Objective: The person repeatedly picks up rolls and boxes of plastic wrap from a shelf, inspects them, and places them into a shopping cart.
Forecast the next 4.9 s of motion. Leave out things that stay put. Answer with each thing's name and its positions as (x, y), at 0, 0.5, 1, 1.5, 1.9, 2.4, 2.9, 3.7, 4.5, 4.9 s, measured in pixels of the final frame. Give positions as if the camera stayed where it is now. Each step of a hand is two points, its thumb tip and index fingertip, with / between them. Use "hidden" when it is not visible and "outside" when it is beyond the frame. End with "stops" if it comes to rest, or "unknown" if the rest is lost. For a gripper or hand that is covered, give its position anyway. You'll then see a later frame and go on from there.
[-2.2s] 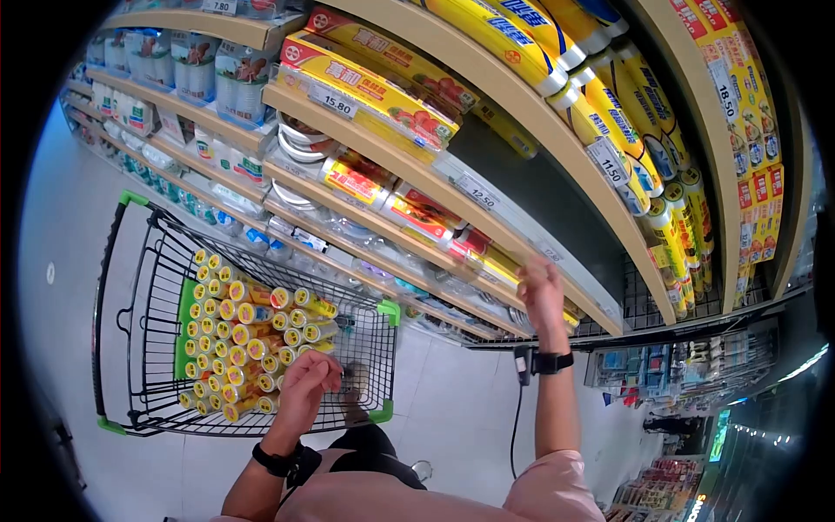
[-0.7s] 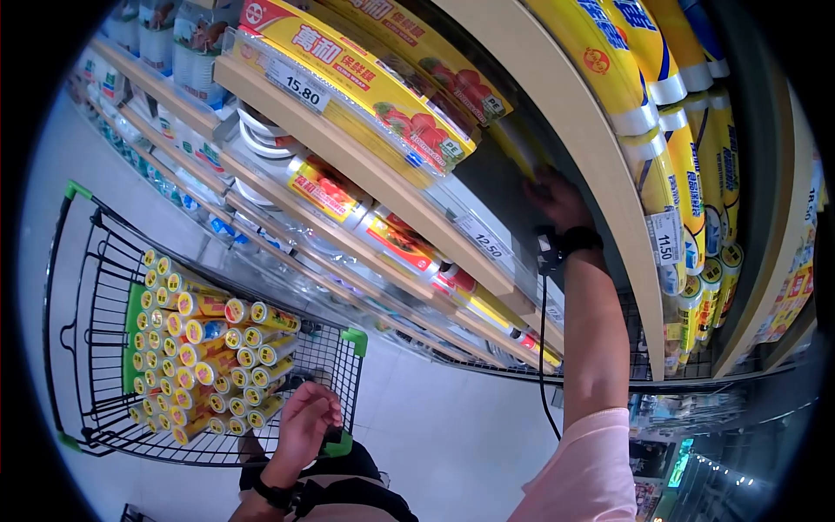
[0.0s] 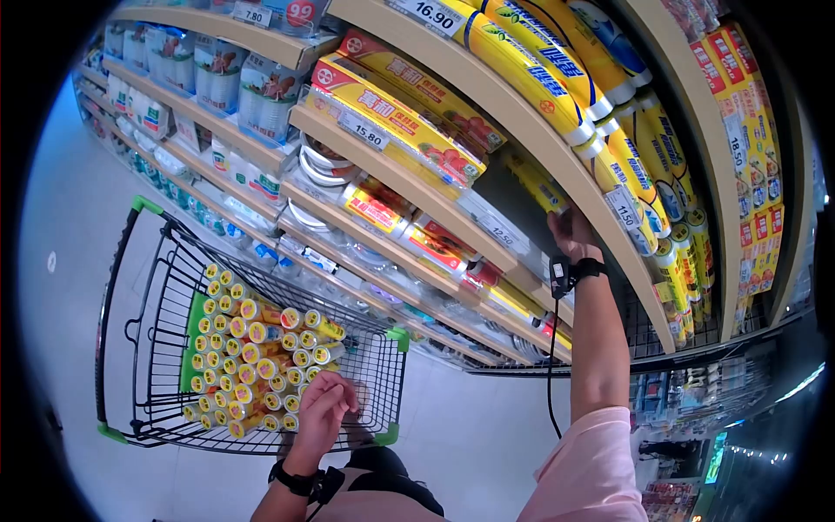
yellow plastic wrap roll: (536, 183) (550, 257) (474, 390) (465, 431) (461, 438) (456, 459) (457, 433) (469, 479) (426, 443) (410, 431)
left hand: (336, 387)/(340, 384) (337, 423)/(339, 425) (386, 394)/(388, 351) (387, 410)/(379, 370) (414, 471)/(399, 411) outside/(494, 496) (382, 428)/(378, 406) (453, 510)/(467, 486) (372, 415)/(387, 401) (361, 401)/(379, 410)
right hand: (568, 199)/(566, 204) (585, 281)/(559, 282) (538, 396)/(517, 398) (518, 449)/(528, 408) (525, 422)/(513, 394) (483, 409)/(468, 389) (500, 459)/(517, 416) (436, 488)/(479, 457) (463, 494)/(507, 454) (432, 489)/(471, 443)

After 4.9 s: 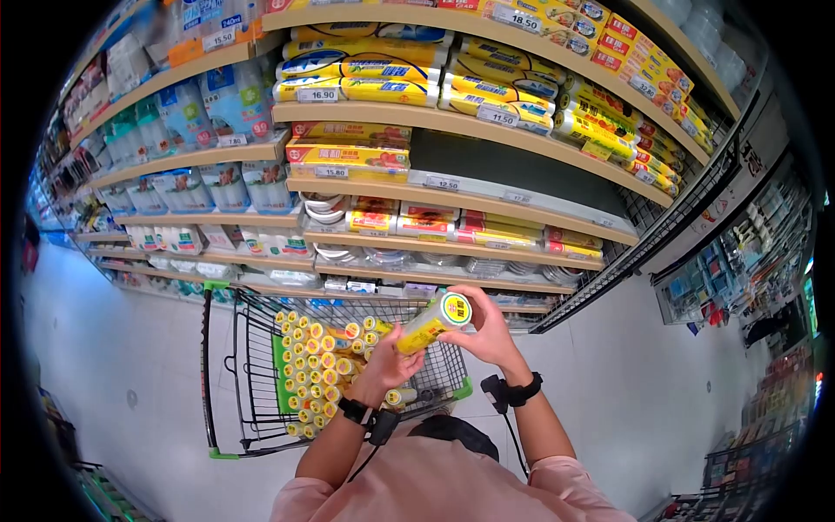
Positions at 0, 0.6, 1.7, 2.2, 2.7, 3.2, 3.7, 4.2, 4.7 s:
yellow plastic wrap roll: (431, 325) (441, 331) (403, 333) stops
left hand: (396, 324)/(416, 332) (357, 355)/(362, 355) (345, 374)/(346, 373) (346, 374)/(347, 372) (347, 361)/(350, 348) (351, 347)/(374, 338) (364, 330)/(370, 321) (392, 304)/(397, 302) (396, 293)/(397, 289)
right hand: (440, 339)/(449, 292) (437, 337)/(444, 308) (396, 328)/(397, 312) (397, 339)/(397, 322) (427, 354)/(425, 352) (467, 340)/(466, 341) (530, 225)/(526, 216) (517, 160)/(516, 143) (493, 145)/(485, 127)

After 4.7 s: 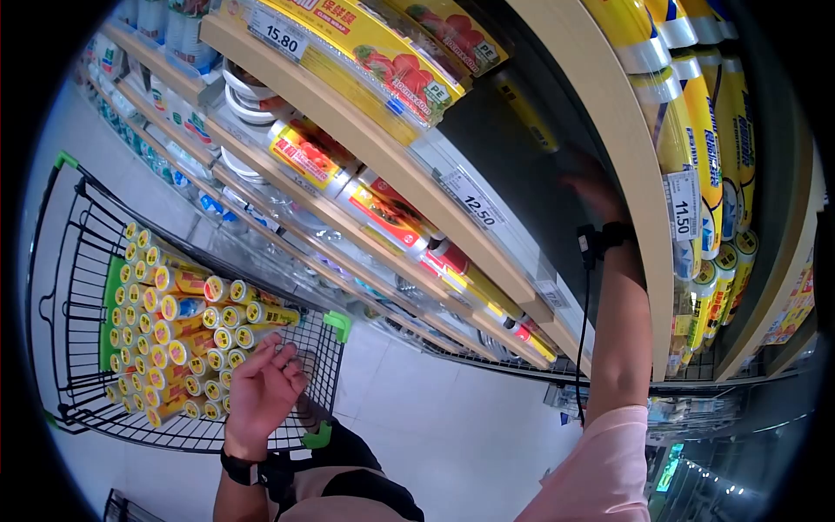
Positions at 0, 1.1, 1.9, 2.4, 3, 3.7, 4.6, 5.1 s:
yellow plastic wrap roll: (526, 114) (524, 125) (572, 223) (369, 489) (372, 514) outside (246, 520) (244, 500)
left hand: (268, 348)/(274, 338) (254, 362)/(262, 356) (216, 401)/(235, 396) (189, 505)/(222, 452) outside/(289, 520) outside (164, 514)/(172, 495) (168, 489)/(175, 468)
right hand: (563, 177)/(571, 146) (544, 179)/(555, 148) (610, 288)/(593, 283) outside/(438, 490) outside/(446, 499) (427, 507)/(408, 486) outside outside/(302, 505)

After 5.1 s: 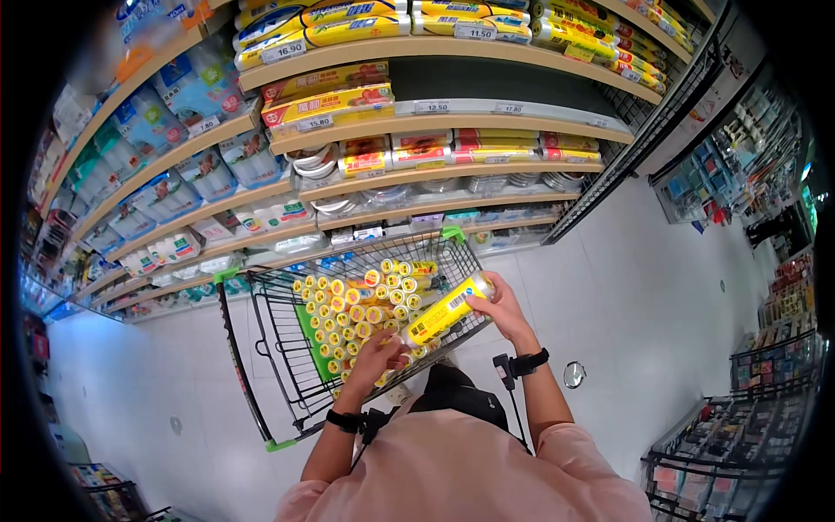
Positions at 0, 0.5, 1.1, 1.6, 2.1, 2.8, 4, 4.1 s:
yellow plastic wrap roll: (446, 311) (451, 277) (432, 277) (431, 286) (419, 289) stops
black and green shopping cart: (359, 326) (359, 326) (359, 326) (359, 326) (363, 328) (362, 327) (338, 304) (338, 303)
left hand: (396, 339)/(398, 333) (374, 316)/(377, 313) (386, 323)/(386, 322) (378, 319)/(379, 319) (355, 334)/(357, 348) (321, 370)/(327, 384) (367, 344)/(368, 341) (380, 341)/(378, 335)
right hand: (467, 299)/(474, 277) (451, 285)/(461, 267) (428, 287)/(426, 269) (431, 294)/(423, 273) (449, 314)/(450, 310) (466, 344)/(465, 341) (468, 314)/(466, 310) (473, 309)/(469, 305)

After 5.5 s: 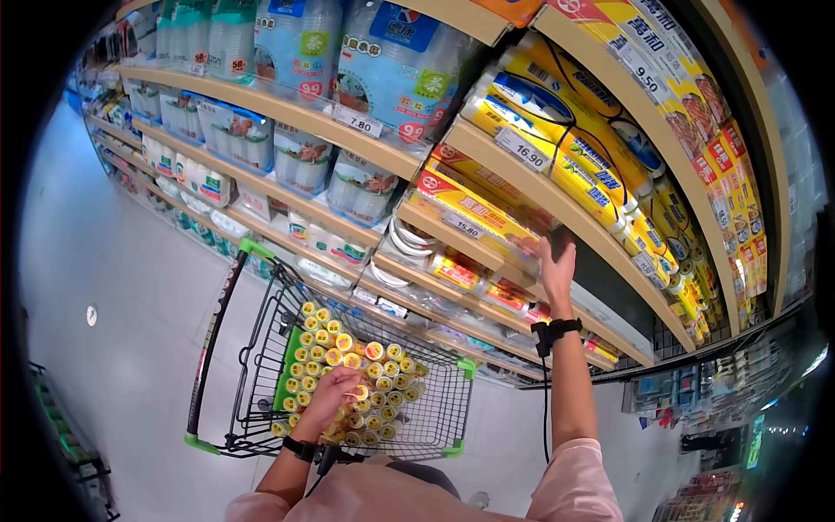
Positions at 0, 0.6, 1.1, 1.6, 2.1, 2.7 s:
long yellow and red plastic wrap box: (493, 187) (490, 185) (509, 210) (526, 320) (505, 419) (503, 426)
left hand: (357, 378)/(359, 376) (348, 366)/(351, 364) (351, 365)/(354, 363) (431, 379)/(431, 362) (469, 419)/(475, 411) (472, 438)/(474, 423)
right hand: (543, 240)/(561, 238) (545, 218)/(554, 212) (555, 246)/(565, 240) (587, 349)/(582, 339) (559, 442)/(568, 418) (557, 456)/(562, 435)

